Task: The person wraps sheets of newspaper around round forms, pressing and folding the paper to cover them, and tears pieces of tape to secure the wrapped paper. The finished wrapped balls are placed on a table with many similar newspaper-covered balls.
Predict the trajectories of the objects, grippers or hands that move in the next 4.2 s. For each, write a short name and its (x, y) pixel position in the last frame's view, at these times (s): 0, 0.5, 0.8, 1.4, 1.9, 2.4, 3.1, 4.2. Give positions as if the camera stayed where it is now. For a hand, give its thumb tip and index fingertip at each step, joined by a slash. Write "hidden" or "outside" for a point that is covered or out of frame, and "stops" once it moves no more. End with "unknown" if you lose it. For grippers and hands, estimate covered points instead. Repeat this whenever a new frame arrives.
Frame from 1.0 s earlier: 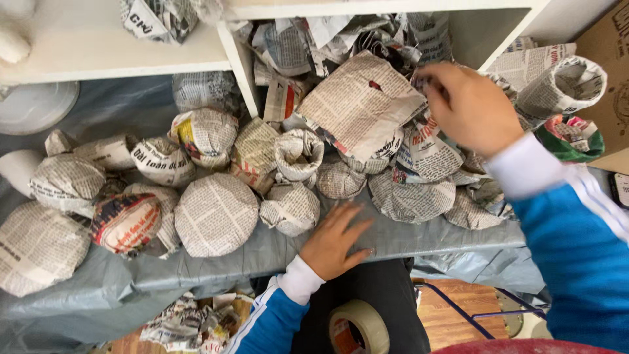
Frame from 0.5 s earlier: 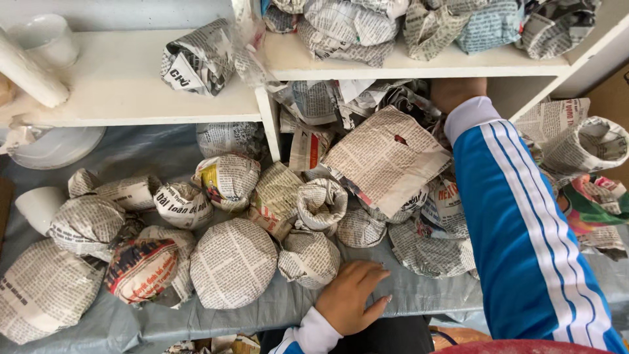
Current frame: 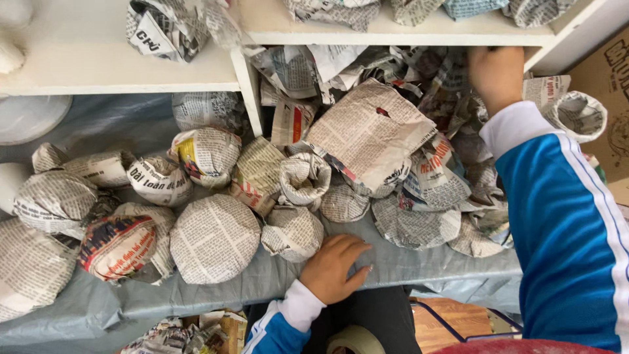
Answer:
grey newspaper sheet: (439, 74) (440, 76) (497, 70) (442, 56) hidden hidden hidden hidden
pinkish newspaper sheet with red spot: (371, 133) (371, 133) (371, 133) (371, 133) (371, 126) (371, 126) (371, 120) (376, 113)
bunch of loose newspaper scraps: (307, 79) (307, 79) (307, 79) (307, 79) (310, 76) (315, 73) (319, 81) (328, 84)
right hand: (475, 41)/(471, 36) (473, 116)/(496, 95) (528, 101)/(559, 65) (370, 85)/(369, 55) (360, 66)/(375, 42) (409, 54)/(418, 41) (366, 73)/(379, 62) (386, 126)/(398, 110)

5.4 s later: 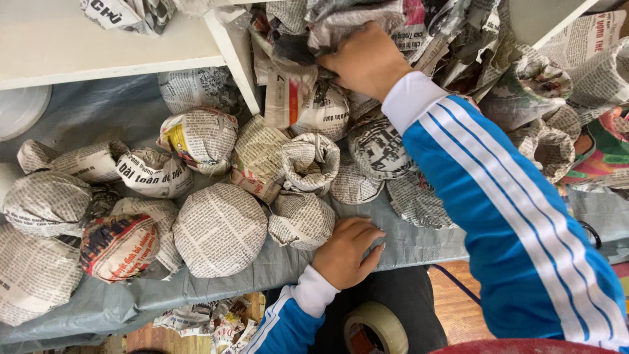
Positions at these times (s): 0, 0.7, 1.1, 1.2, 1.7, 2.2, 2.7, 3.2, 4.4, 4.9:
roll of clear tape: (376, 331) (376, 331) (376, 331) (376, 331) (376, 331) (376, 331) (376, 331) (376, 331) hidden (393, 245)
bunch of loose newspaper scraps: (329, 34) (307, 33) (306, 35) (301, 37) (306, 33) (325, 36) (329, 45) (304, 70) stops
left hand: (379, 250)/(381, 235) (379, 250)/(381, 235) (380, 247)/(381, 232) (380, 247)/(382, 233) (386, 249)/(387, 233) (392, 253)/(392, 236) (391, 248)/(390, 231) (370, 284)/(373, 273) (350, 293)/(346, 288) (356, 290)/(348, 292)
right hand: (345, 80)/(329, 62) (350, 25)/(350, 19) (373, 39)/(375, 31) (359, 51)/(360, 41) (319, 81)/(306, 58) (355, 75)/(358, 57) (379, 79)/(379, 61) (422, 263)/(415, 236) (363, 327)/(372, 323) (424, 251)/(416, 254)

